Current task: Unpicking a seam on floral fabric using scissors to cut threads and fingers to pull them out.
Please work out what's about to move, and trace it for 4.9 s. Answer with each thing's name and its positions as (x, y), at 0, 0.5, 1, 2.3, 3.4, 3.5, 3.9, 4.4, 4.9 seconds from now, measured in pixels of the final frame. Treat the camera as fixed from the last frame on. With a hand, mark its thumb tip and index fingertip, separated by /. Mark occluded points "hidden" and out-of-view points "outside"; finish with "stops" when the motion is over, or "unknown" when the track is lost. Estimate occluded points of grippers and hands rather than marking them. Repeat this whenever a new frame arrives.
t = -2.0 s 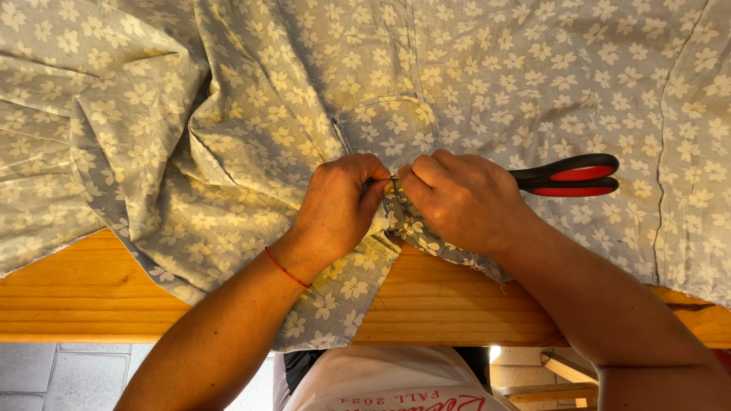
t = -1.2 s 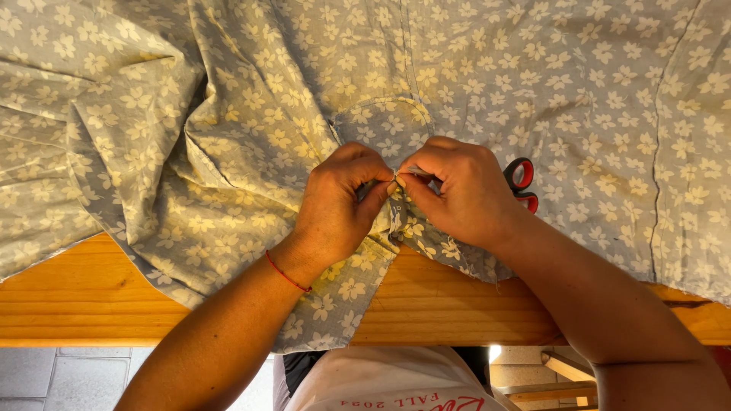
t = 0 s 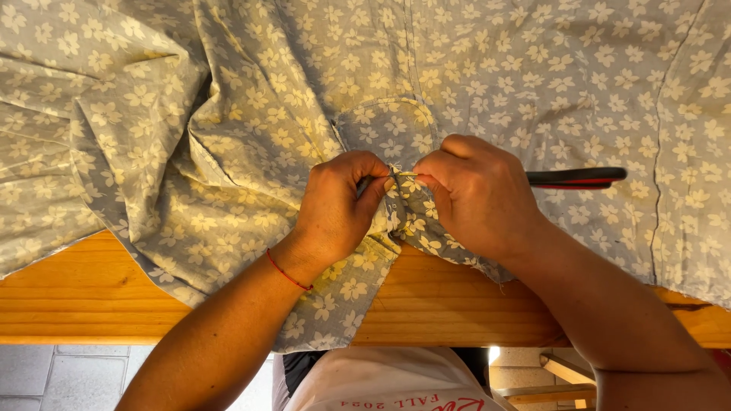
black and red scissors: (531, 178) (522, 189) (523, 192) (513, 183) (518, 182) (517, 182) (537, 172) (527, 189) (528, 195)
left hand: (387, 177)/(384, 189) (387, 179)/(384, 190) (387, 178)/(388, 188) (393, 182)/(397, 185) (400, 181)/(405, 186) (397, 181)/(400, 188) (390, 178)/(382, 192) (389, 180)/(378, 194) (389, 183)/(387, 193)
right hand: (439, 169)/(426, 180) (418, 175)/(424, 185) (419, 175)/(428, 189) (410, 173)/(414, 182) (420, 165)/(424, 174) (421, 165)/(425, 172) (443, 169)/(413, 142) (431, 174)/(431, 186) (424, 179)/(431, 187)

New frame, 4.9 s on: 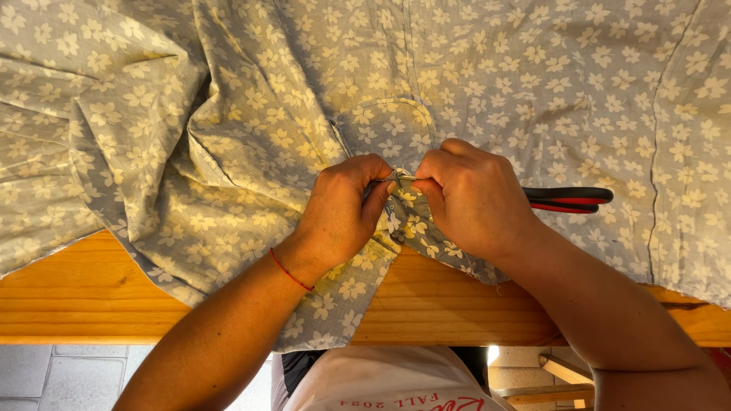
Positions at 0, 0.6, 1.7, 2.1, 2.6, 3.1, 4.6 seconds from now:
black and red scissors: (525, 195) (533, 198) (443, 169) (513, 173) (512, 173) (512, 173) (549, 91)
left hand: (388, 183)/(386, 193) (390, 182)/(385, 192) (402, 184)/(397, 190) (393, 177)/(391, 197) (401, 188)/(398, 193) (391, 190)/(398, 188) (387, 179)/(377, 172)
right hand: (422, 179)/(429, 187) (428, 172)/(422, 173) (421, 170)/(429, 180) (419, 168)/(421, 182) (420, 166)/(422, 178) (417, 168)/(420, 181) (573, 42)/(586, 25)

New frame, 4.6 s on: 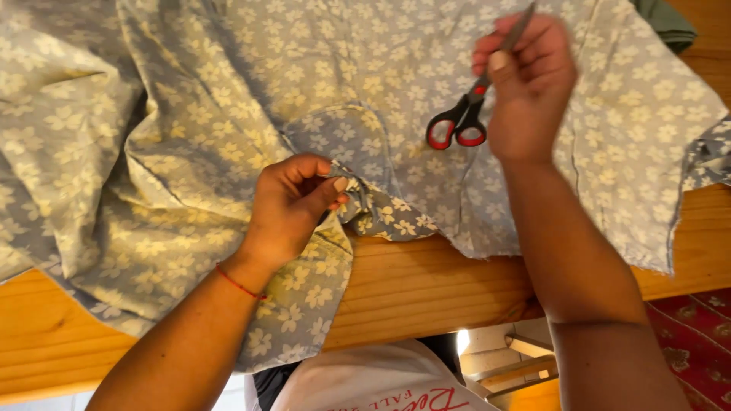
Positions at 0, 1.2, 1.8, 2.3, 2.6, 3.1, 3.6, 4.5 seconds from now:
black and red scissors: (480, 91) (370, 193) (359, 196) (357, 198) (358, 198) (361, 199) (378, 152) (351, 69)
grey floral fabric: (326, 139) (292, 124) (294, 142) (296, 142) (295, 141) (298, 142) (299, 141) (307, 135)
left hand: (343, 183)/(333, 178) (279, 137)/(286, 134) (269, 153)/(269, 156) (272, 153)/(271, 154) (276, 152)/(274, 154) (260, 166)/(272, 160) (300, 145)/(279, 154) (315, 149)/(297, 162)
right hand: (493, 47)/(502, 32) (414, 237)/(379, 232) (397, 229)/(373, 240) (396, 230)/(372, 240) (396, 230)/(374, 240) (398, 230)/(375, 241) (405, 211)/(360, 198) (328, 140)/(329, 111)

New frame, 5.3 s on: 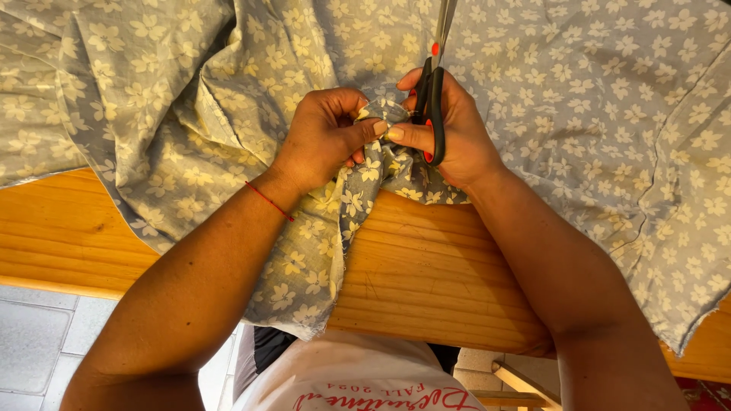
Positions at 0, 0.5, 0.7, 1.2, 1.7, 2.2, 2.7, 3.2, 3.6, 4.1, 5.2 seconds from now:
black and red scissors: (435, 53) (447, 44) (440, 50) (484, 62) (429, 180) (424, 185) (423, 185) (422, 186) (423, 186) (489, 65) (431, 53)
left hand: (387, 123)/(365, 130) (386, 127)/(364, 137) (386, 125)/(367, 137) (365, 118)/(351, 131) (346, 119)/(352, 120) (347, 122)/(350, 126) (349, 123)/(353, 124) (350, 123)/(359, 123) (347, 122)/(355, 128) (374, 123)/(366, 125) (379, 127)/(343, 136)
right hand: (389, 132)/(402, 91) (393, 123)/(416, 85) (390, 125)/(411, 92) (466, 138)/(446, 123) (469, 226)/(432, 235) (457, 226)/(436, 240) (461, 226)/(435, 242) (456, 227)/(432, 242) (453, 223)/(437, 242) (435, 147)/(447, 91) (398, 121)/(414, 87)

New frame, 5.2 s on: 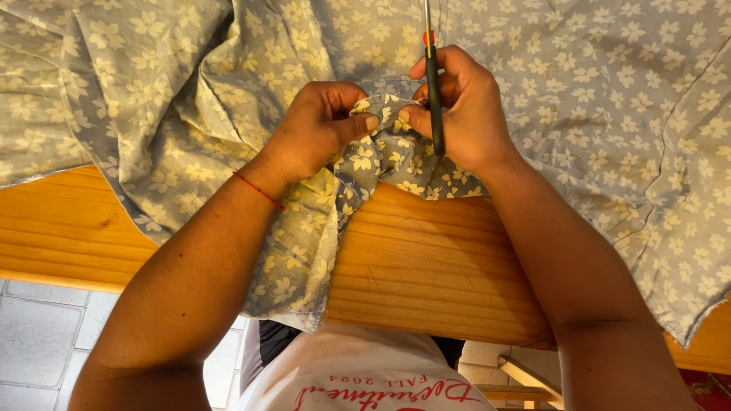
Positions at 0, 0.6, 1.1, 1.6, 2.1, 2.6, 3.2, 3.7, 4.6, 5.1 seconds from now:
black and red scissors: (429, 42) (432, 40) (470, 25) (433, 180) (430, 182) stops
grey floral fabric: (382, 103) (381, 101) (383, 107) (376, 111) (380, 117) stops
left hand: (379, 118)/(342, 128) (382, 121)/(358, 125) (378, 118)/(384, 111) (368, 119)/(379, 109) (352, 124)/(351, 124) (354, 132)/(371, 116) (346, 134)/(367, 125) (341, 134)/(366, 127) (354, 132)/(343, 125) (350, 136)/(327, 133)
right hand: (398, 113)/(413, 77) (396, 108)/(411, 77) (425, 99)/(446, 67) (476, 224)/(443, 232) (474, 219)/(447, 233) (467, 217)/(447, 233) (465, 219)/(448, 234) (464, 221)/(447, 236) (469, 224)/(446, 238) (471, 224)/(447, 238)

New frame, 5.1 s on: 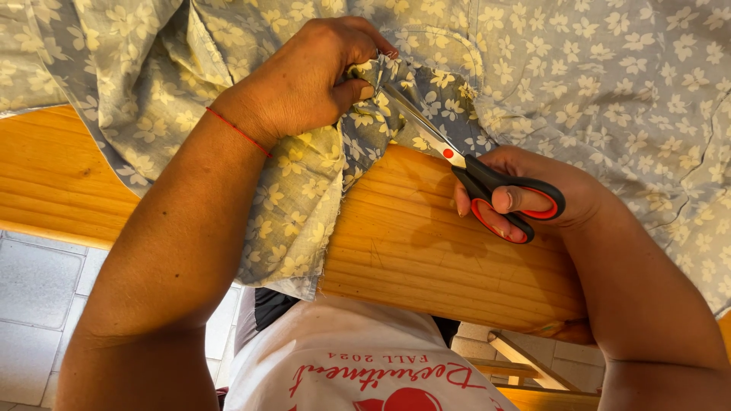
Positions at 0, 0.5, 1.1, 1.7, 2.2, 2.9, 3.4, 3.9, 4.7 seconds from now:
black and red scissors: (451, 155) (450, 158) (448, 160) (447, 161) (446, 161) (443, 164) (548, 42) outside (450, 27)
grey floral fabric: (400, 72) (401, 74) (398, 76) (397, 78) (396, 79) (396, 78) (395, 69) (394, 53) (395, 57)
left hand: (364, 92)/(338, 86) (364, 94)/(346, 90) (355, 98)/(358, 93) (354, 97)/(374, 87) (354, 96)/(359, 97) (355, 97)/(370, 91) (377, 86)/(362, 82) (388, 74)/(370, 85) (387, 77)/(351, 80)
right hand: (497, 204)/(463, 217) (492, 206)/(462, 219) (491, 208)/(463, 221) (488, 207)/(463, 220) (488, 206)/(463, 221) (473, 209)/(463, 223) (505, 152)/(497, 103) (401, 83)/(425, 15) (414, 83)/(438, 49)

